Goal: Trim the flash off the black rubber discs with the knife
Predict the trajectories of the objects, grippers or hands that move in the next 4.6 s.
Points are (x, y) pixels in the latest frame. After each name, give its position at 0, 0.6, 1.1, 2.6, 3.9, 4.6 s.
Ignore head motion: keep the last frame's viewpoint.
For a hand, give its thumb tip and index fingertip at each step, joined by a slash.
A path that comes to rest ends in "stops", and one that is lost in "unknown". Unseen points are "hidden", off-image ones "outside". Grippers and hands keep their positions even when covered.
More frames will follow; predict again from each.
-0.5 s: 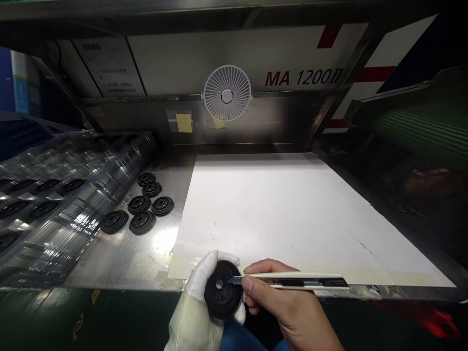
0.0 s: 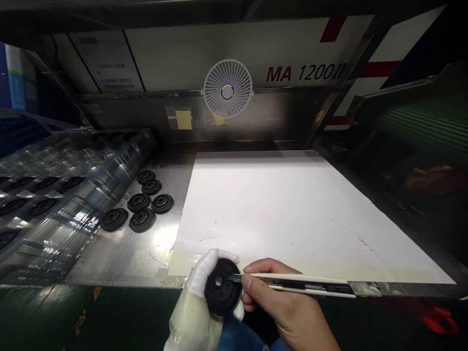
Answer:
black rubber disc: (222, 286) (224, 290) (224, 288) (224, 290) (223, 287) (222, 303)
white and black utility knife: (294, 285) (294, 284) (297, 287) (292, 285) (294, 281) (305, 277)
left hand: (220, 252)/(235, 259) (218, 254)/(237, 268) (217, 252)/(237, 272) (217, 252)/(238, 273) (245, 292)/(237, 280) (227, 288)/(232, 276)
right hand: (245, 271)/(247, 280) (245, 273)/(248, 283) (249, 273)/(248, 281) (242, 276)/(247, 285) (260, 281)/(258, 288) (271, 279)/(270, 280)

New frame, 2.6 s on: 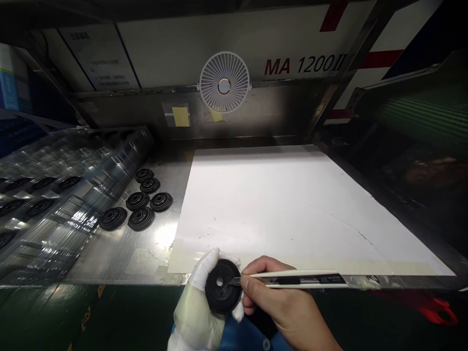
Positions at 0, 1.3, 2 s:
black rubber disc: (223, 286) (221, 284) (221, 299)
white and black utility knife: (291, 280) (293, 277) (304, 272)
left hand: (216, 248)/(237, 270) (244, 288)/(236, 276) (226, 284)/(231, 273)
right hand: (241, 272)/(246, 281) (259, 277)/(257, 283) (269, 275)/(268, 276)

